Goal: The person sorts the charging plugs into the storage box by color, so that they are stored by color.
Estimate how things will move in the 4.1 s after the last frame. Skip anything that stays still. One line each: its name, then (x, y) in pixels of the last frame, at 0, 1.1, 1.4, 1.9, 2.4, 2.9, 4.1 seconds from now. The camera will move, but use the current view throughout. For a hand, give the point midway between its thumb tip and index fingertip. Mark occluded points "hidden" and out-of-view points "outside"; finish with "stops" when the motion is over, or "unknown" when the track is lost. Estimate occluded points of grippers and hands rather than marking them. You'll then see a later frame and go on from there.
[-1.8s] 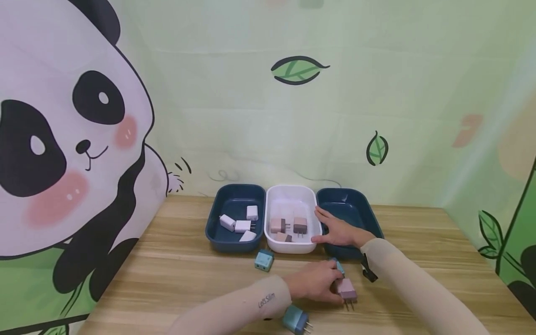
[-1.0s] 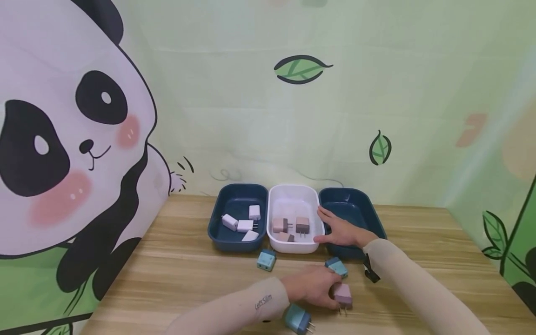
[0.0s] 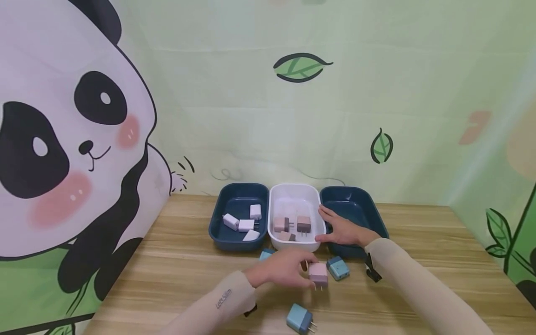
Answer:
pink charging plug: (318, 273) (286, 234) (287, 226) (292, 223) (297, 225) (299, 226) (309, 235)
left hand: (309, 268) (282, 232) (282, 224) (287, 220) (292, 222) stops

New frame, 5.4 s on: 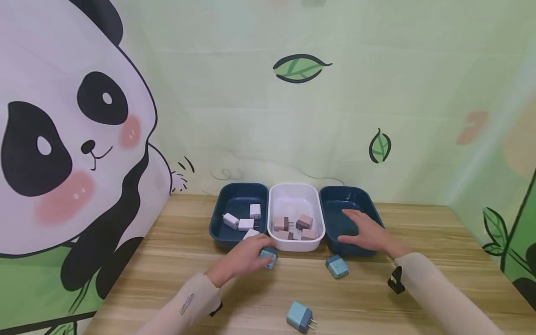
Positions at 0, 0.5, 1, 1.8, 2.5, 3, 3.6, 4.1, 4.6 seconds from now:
teal charging plug: (269, 258) (269, 260) (269, 260) (274, 265) (277, 268) (291, 261) (313, 244) (325, 231) (329, 224)
left hand: (272, 245) (273, 251) (271, 251) (276, 257) (279, 260) (292, 252) (312, 238) (321, 225) (326, 218)
right hand: (332, 220) (357, 226) (361, 224) stops

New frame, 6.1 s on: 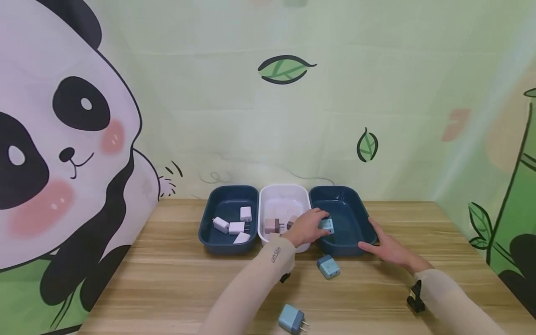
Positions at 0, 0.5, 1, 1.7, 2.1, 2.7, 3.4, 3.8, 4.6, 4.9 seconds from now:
teal charging plug: (291, 319) (291, 319) (291, 319) (291, 319) (292, 317) (291, 317) (291, 316) (293, 302) (304, 277) (307, 269)
left hand: (322, 219) (315, 214) (306, 238) (291, 288) (289, 305) (289, 307) (288, 306) (290, 294) (300, 270) (303, 262)

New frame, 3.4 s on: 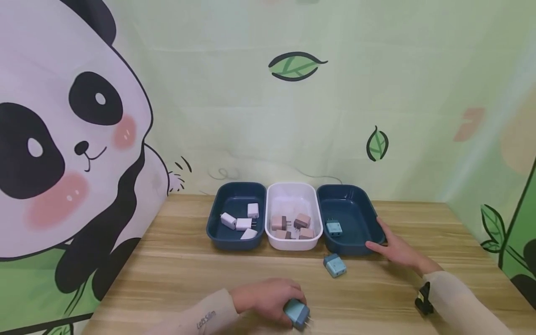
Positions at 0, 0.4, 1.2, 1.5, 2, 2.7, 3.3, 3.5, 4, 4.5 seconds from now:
teal charging plug: (296, 313) (299, 299) (311, 274) (314, 267) (317, 256) (327, 238) (332, 229) (333, 228) (336, 228) (338, 230)
left hand: (293, 303) (297, 292) (307, 268) (310, 260) (314, 250) (323, 232) (326, 224) (327, 224) (331, 223) (332, 225)

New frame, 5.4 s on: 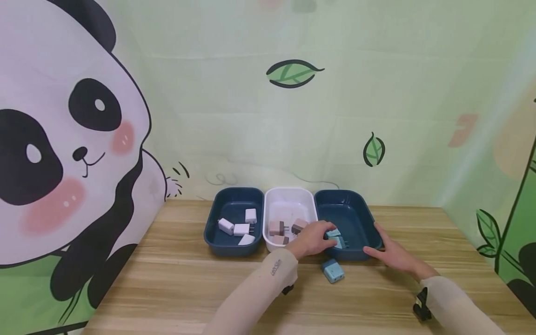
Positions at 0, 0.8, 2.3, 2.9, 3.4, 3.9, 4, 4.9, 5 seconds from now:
teal charging plug: (332, 271) (332, 271) (334, 275) (333, 282) (326, 286) (320, 280) (319, 278) (316, 255) (317, 251)
left hand: (329, 230) (322, 257) (327, 268) (325, 274) (319, 278) (313, 273) (312, 271) (311, 249) (312, 246)

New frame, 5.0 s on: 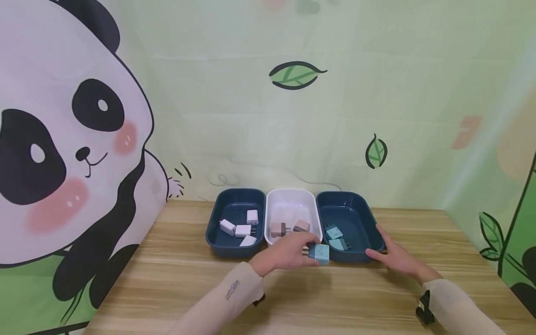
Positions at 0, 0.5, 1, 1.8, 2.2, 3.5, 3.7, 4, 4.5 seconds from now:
teal charging plug: (319, 253) (324, 244) (332, 231) (342, 229) (343, 230) (347, 233) (349, 233) (359, 237) (359, 237)
left hand: (314, 248) (319, 239) (325, 228) (335, 225) (336, 226) (338, 227) (340, 225) (335, 219) (321, 224)

